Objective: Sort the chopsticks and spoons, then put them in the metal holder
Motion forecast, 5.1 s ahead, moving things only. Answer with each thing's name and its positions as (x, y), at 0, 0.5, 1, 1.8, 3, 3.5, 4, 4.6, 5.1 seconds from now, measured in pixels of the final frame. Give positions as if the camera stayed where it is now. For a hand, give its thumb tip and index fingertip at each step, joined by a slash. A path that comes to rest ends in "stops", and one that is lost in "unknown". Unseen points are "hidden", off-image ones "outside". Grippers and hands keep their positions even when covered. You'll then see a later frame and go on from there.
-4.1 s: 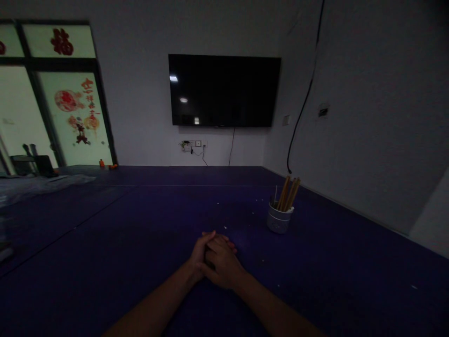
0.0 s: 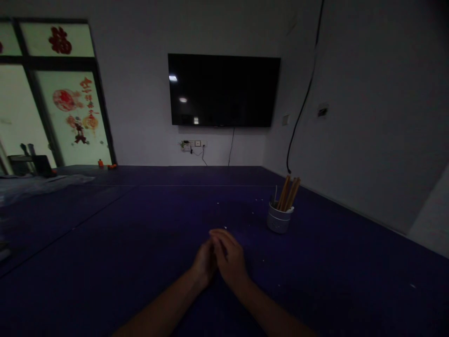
metal utensil holder: (279, 218) (279, 218) (279, 218) (279, 218) (191, 218) (160, 208) (158, 209) stops
bundle of wooden chopsticks: (288, 196) (288, 196) (288, 196) (288, 196) (196, 190) (159, 189) (157, 190) stops
bunch of white and metal spoons: (276, 198) (276, 198) (276, 198) (276, 198) (200, 201) (164, 198) (162, 200) (159, 198) (159, 192)
right hand: (214, 239)/(205, 237) (219, 229)/(205, 253) (220, 228)/(208, 249) (221, 227)/(214, 240) (195, 215)/(192, 215) (199, 240)/(190, 245) (194, 242)/(189, 250) stops

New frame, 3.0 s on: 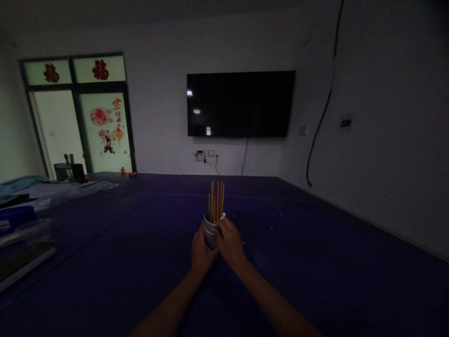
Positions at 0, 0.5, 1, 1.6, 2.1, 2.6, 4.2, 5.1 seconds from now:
metal utensil holder: (213, 231) (181, 218) (178, 219) stops
bundle of wooden chopsticks: (217, 203) (179, 199) (177, 200) (175, 200) (175, 201) (175, 200) (168, 194) (150, 211)
bunch of white and metal spoons: (222, 215) (187, 209) (185, 211) (185, 210) (189, 206) stops
left hand: (222, 243)/(209, 224) (190, 225)/(175, 217) (186, 228)/(171, 219) (186, 221)/(165, 212) (173, 191)/(155, 188) (182, 199)/(170, 195) (167, 181)/(169, 183) unknown
right hand: (215, 228)/(211, 227) (217, 253)/(208, 258) (212, 255)/(208, 263) (212, 255)/(209, 262) (211, 257)/(208, 263) (212, 259)/(207, 265) stops

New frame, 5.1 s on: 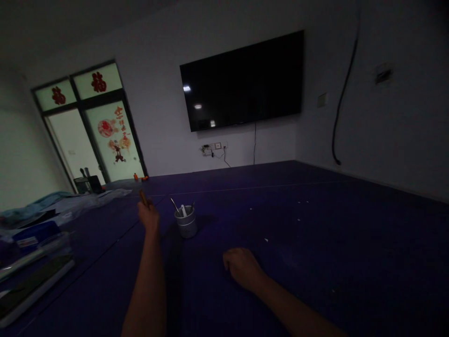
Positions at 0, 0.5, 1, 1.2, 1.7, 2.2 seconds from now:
bundle of wooden chopsticks: (158, 215) (151, 224) (152, 236) (152, 239) stops

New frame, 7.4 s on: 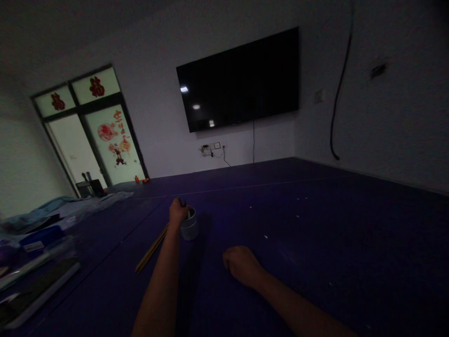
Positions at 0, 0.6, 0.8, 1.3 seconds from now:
left hand: (190, 207)/(184, 200) (192, 211)/(192, 209) stops

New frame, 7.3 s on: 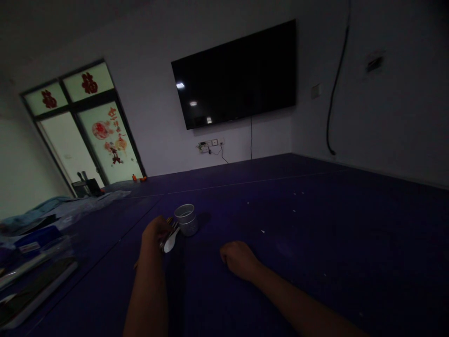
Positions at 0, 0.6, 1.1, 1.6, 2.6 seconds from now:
left hand: (171, 231)/(169, 231) (181, 173)/(183, 186) (258, 251)/(252, 262) (257, 257)/(252, 267) (147, 247)/(140, 248)
right hand: (229, 258)/(224, 264) (232, 245)/(229, 251) (274, 245)/(269, 253) (269, 254)/(267, 264) (275, 259)/(267, 267)

